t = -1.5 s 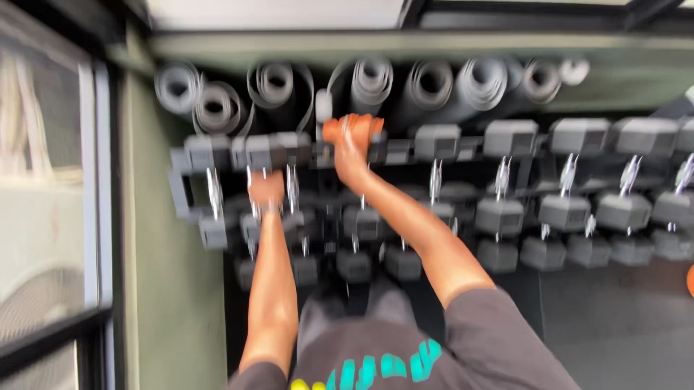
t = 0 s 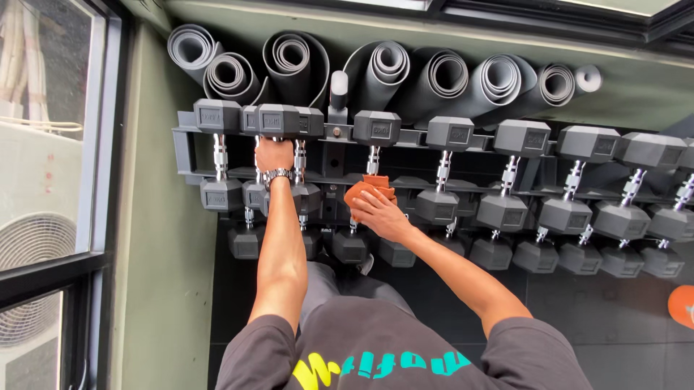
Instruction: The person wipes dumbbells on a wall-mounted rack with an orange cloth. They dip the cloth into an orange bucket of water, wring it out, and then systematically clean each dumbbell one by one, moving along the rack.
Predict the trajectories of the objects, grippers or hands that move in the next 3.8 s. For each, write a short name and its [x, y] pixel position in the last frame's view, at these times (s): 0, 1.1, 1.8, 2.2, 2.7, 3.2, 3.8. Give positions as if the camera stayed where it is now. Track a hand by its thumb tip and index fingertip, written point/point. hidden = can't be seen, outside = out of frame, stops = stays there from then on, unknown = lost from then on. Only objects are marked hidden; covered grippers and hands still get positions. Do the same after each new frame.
orange cloth: [369, 194] [356, 187] [398, 194] [399, 189] [383, 178] [375, 176] [389, 184]
left hand: [283, 137]/[275, 137] [277, 134]/[270, 135] [278, 133]/[270, 136] [280, 132]/[271, 135] [281, 126]/[271, 128] [284, 125]/[276, 130] [328, 145]/[310, 133]
right hand: [359, 218]/[353, 208] [344, 207]/[343, 200] [380, 189]/[386, 184] [372, 182]/[372, 188] [368, 180]/[372, 179] [347, 189]/[349, 184] [392, 182]/[394, 172]

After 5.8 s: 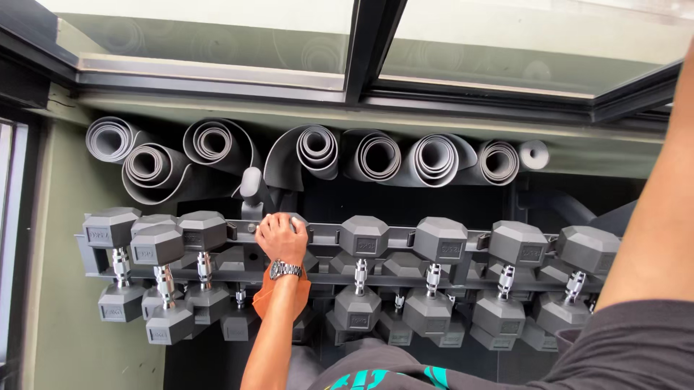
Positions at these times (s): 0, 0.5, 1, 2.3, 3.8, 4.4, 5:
orange cloth: [281, 297] [281, 297] [281, 297] [372, 290] outside [684, 214] [650, 205]
black-framed hinged window: [526, 46] hidden hidden hidden outside stops
left hand: [294, 221]/[287, 219] [291, 222]/[285, 220] [294, 215]/[287, 215] [366, 283]/[353, 266] [615, 211]/[618, 200] [622, 200]/[609, 197] [602, 208]/[594, 201]

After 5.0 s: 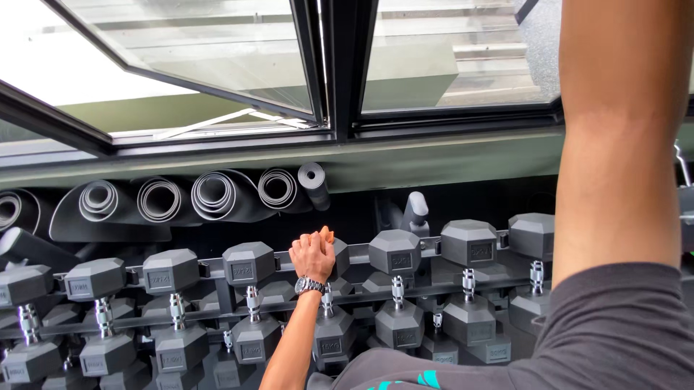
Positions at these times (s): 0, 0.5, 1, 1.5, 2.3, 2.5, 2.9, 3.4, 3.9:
orange cloth: [325, 235] [325, 234] [326, 260] [327, 287] outside outside outside outside [23, 328]
black-framed hinged window: [460, 72] [466, 57] [559, 100] hidden hidden hidden hidden hidden hidden
left hand: [326, 239]/[319, 234] [328, 244]/[320, 237] [333, 246]/[327, 241] [337, 271]/[326, 262] [246, 363]/[257, 355] [210, 386]/[221, 376] outside outside/[37, 377] [10, 351]/[21, 354]

